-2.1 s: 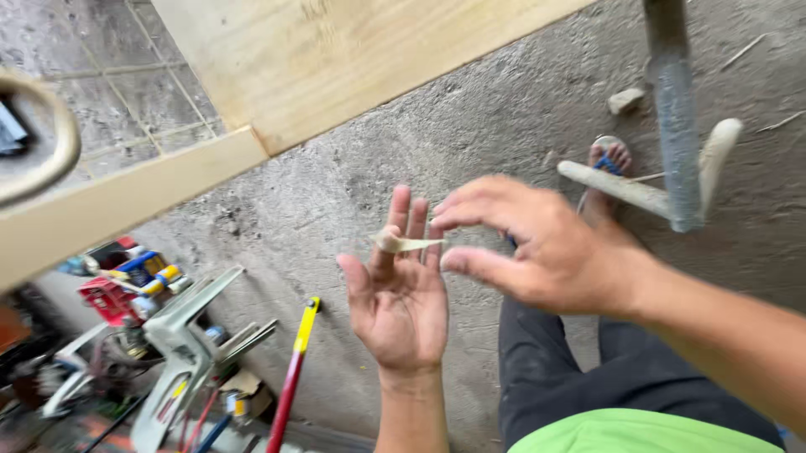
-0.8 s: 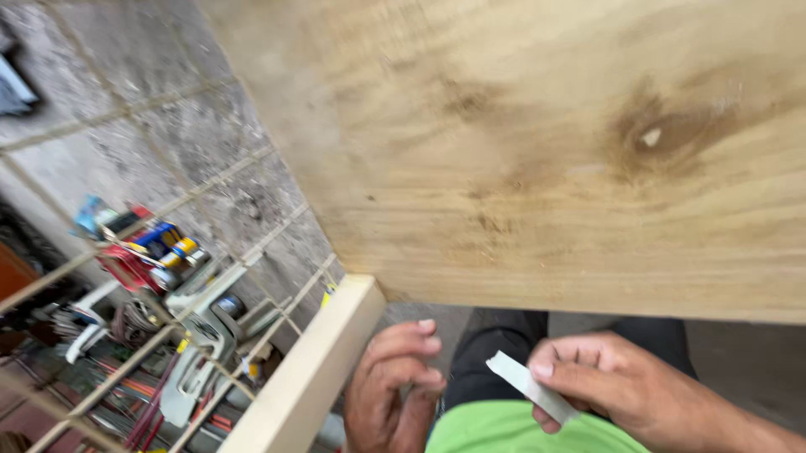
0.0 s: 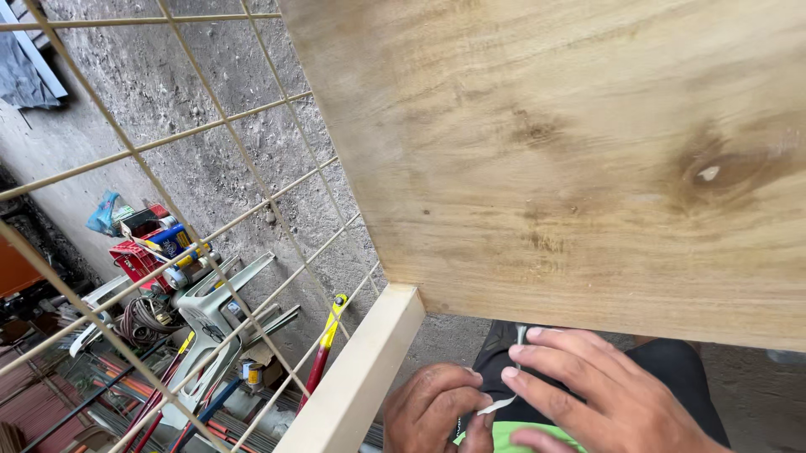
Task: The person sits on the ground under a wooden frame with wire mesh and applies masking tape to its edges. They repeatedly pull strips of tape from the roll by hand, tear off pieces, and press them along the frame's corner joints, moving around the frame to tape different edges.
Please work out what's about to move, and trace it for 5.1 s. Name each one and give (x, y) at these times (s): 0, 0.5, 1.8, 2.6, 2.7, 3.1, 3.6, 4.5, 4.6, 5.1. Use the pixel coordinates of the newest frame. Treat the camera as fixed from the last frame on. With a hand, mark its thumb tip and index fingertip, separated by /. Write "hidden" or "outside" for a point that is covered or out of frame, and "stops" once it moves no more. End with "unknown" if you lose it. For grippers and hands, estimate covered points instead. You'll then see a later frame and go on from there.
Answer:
strip of masking tape: (499, 404) (455, 399) (385, 303) (407, 305) (411, 307) (413, 306) (417, 306) (426, 303) stops
left hand: (481, 406)/(477, 399) (456, 408)/(446, 388) (411, 325)/(399, 314) (409, 332)/(413, 305) (405, 332)/(412, 306) (403, 337)/(412, 305) (398, 339)/(410, 302) (385, 345)/(407, 297) (384, 356)/(406, 299) (374, 339)/(392, 297)
right hand: (520, 436)/(515, 378) (522, 414)/(512, 393) (465, 339)/(427, 293) (493, 345)/(463, 296) (500, 350)/(470, 303) (495, 346)/(475, 307) (496, 354)/(479, 311) (493, 364)/(482, 325) (493, 366)/(481, 325) (450, 369)/(446, 341)

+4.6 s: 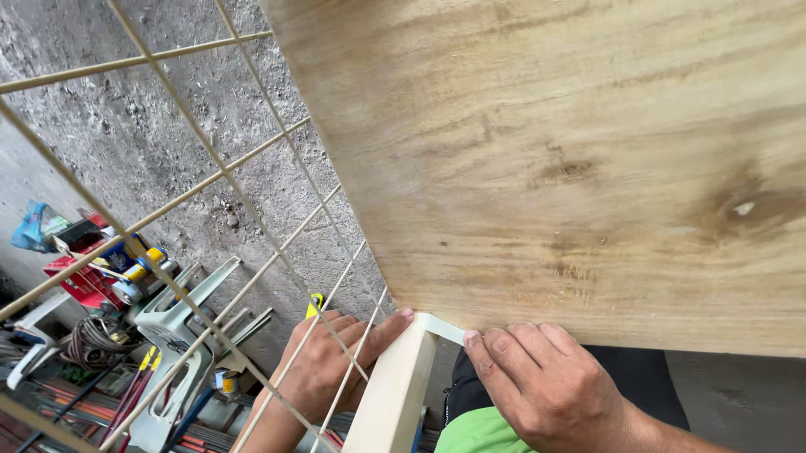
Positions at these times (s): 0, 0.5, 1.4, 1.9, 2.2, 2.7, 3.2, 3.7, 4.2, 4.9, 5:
strip of masking tape: (433, 323) (440, 325) (415, 325) (378, 303) stops
left hand: (376, 366)/(397, 307) (364, 349)/(381, 306) (351, 351)/(328, 293) (297, 212)/(255, 189) (310, 187)/(291, 162) (423, 192)/(399, 183) (420, 263)/(420, 256) (491, 215)/(489, 189) (481, 202)/(442, 152) (500, 327)/(498, 313) (516, 338)/(512, 323)
right hand: (491, 369)/(476, 329) (446, 374)/(441, 347) (473, 382)/(464, 359) (631, 345)/(633, 334) (494, 340)/(487, 279) (414, 284)/(395, 220) (463, 208)/(467, 169) (456, 218)/(457, 164) (515, 255)/(556, 168) unknown

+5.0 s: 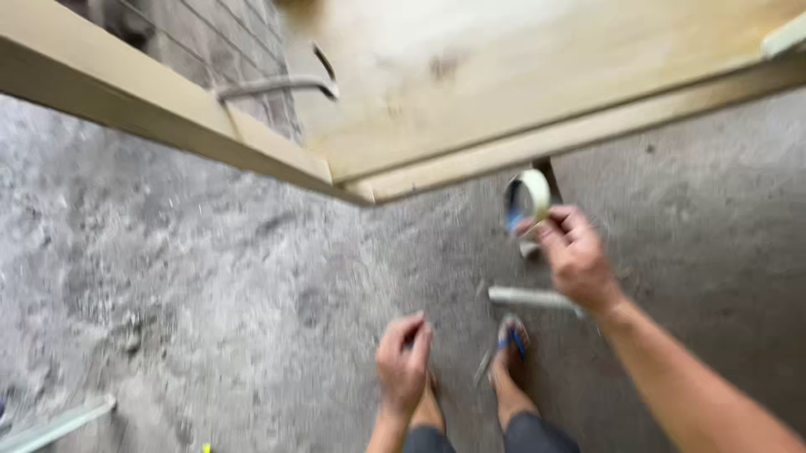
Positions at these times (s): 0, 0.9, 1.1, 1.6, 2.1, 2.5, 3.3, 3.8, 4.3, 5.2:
masking tape roll with blue core: (528, 200) (534, 297) (536, 297) (539, 313) (537, 304) (536, 312) (545, 321) (545, 330) (557, 328) (551, 289)
left hand: (424, 326)/(421, 318) (494, 283)/(495, 261) (475, 280)/(493, 285) (497, 312)/(510, 290) (511, 329)/(502, 303) (514, 337)/(503, 327) (502, 334)/(496, 329) (499, 339)/(492, 318) (501, 338)/(497, 321) (446, 316)/(428, 296)
right hand: (535, 208)/(526, 202) (532, 346)/(517, 318) (526, 336)/(513, 320) (527, 348)/(502, 302) (522, 352)/(509, 330) (529, 355)/(515, 340) (529, 362)/(517, 343) (530, 369)/(516, 349) (533, 350)/(536, 352) (530, 327)/(526, 322)

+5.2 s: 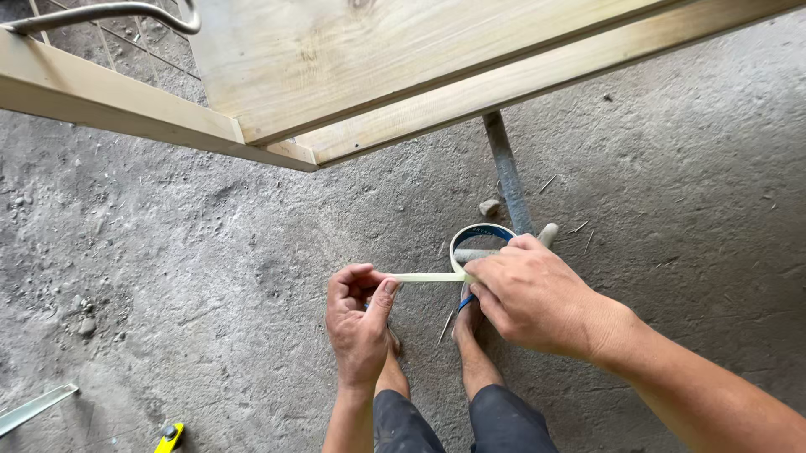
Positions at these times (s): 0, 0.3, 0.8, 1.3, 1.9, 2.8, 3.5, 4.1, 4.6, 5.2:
masking tape roll with blue core: (484, 250) (491, 236) (499, 254) (522, 106) hidden hidden hidden hidden hidden hidden
strip of masking tape: hidden hidden hidden (380, 290) (352, 248) (332, 258) (261, 227) (228, 217) (225, 210) (239, 212)
left hand: (392, 282)/(372, 262) (454, 266)/(442, 210) (470, 282)/(469, 278) (365, 293)/(378, 291) (298, 266)/(349, 239) (300, 268)/(317, 288) (179, 283)/(180, 266) (193, 243)/(195, 228) (207, 235)/(209, 207) (214, 238)/(218, 209)
right hand: (474, 289)/(472, 283) (483, 281)/(486, 280) (489, 290)/(500, 296) (499, 126)/(516, 141) (377, 243)/(375, 220) (321, 262)/(339, 217) (285, 191)/(274, 165) (253, 201)/(241, 180) (245, 197)/(233, 180) (270, 193)/(255, 175)

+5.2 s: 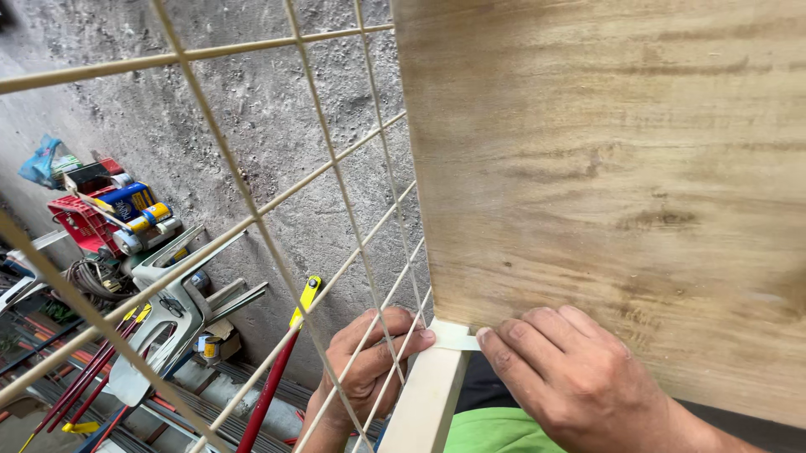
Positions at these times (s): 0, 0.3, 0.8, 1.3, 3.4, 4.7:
strip of masking tape: (453, 340) (463, 344) (457, 353) (431, 338) (491, 348) (491, 348)
left hand: (419, 351)/(430, 331) (421, 343)/(427, 331) (409, 342)/(418, 333) (400, 345)/(398, 324) (489, 342)/(486, 330) outside
right hand: (510, 370)/(490, 329) (527, 377)/(513, 342) (507, 399)/(497, 365) (466, 405)/(460, 367) outside outside

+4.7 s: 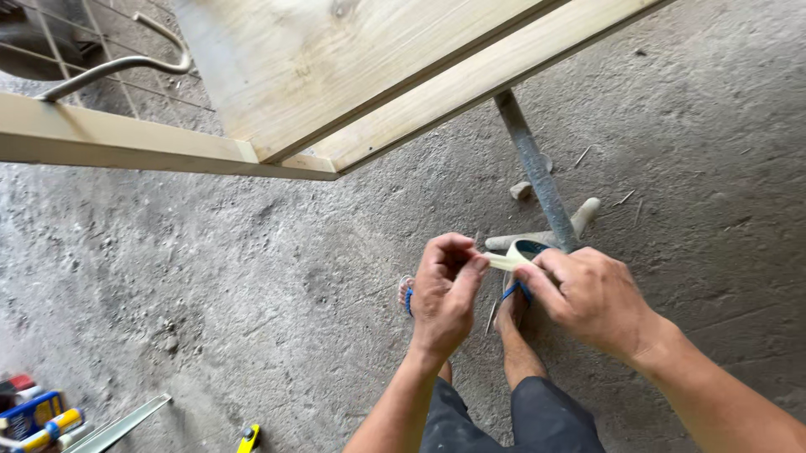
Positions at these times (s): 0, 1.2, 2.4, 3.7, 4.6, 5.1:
masking tape roll with blue core: (533, 262) (586, 222) hidden hidden hidden hidden
strip of masking tape: hidden hidden (372, 252) (382, 243) (262, 217) (257, 221)
left hand: (478, 258)/(467, 243) (513, 243)/(528, 199) (338, 262)/(368, 250) (357, 262)/(354, 259) (221, 273)/(222, 256) (250, 260)/(249, 241)
right hand: (521, 277)/(525, 274) (568, 270)/(559, 256) unknown

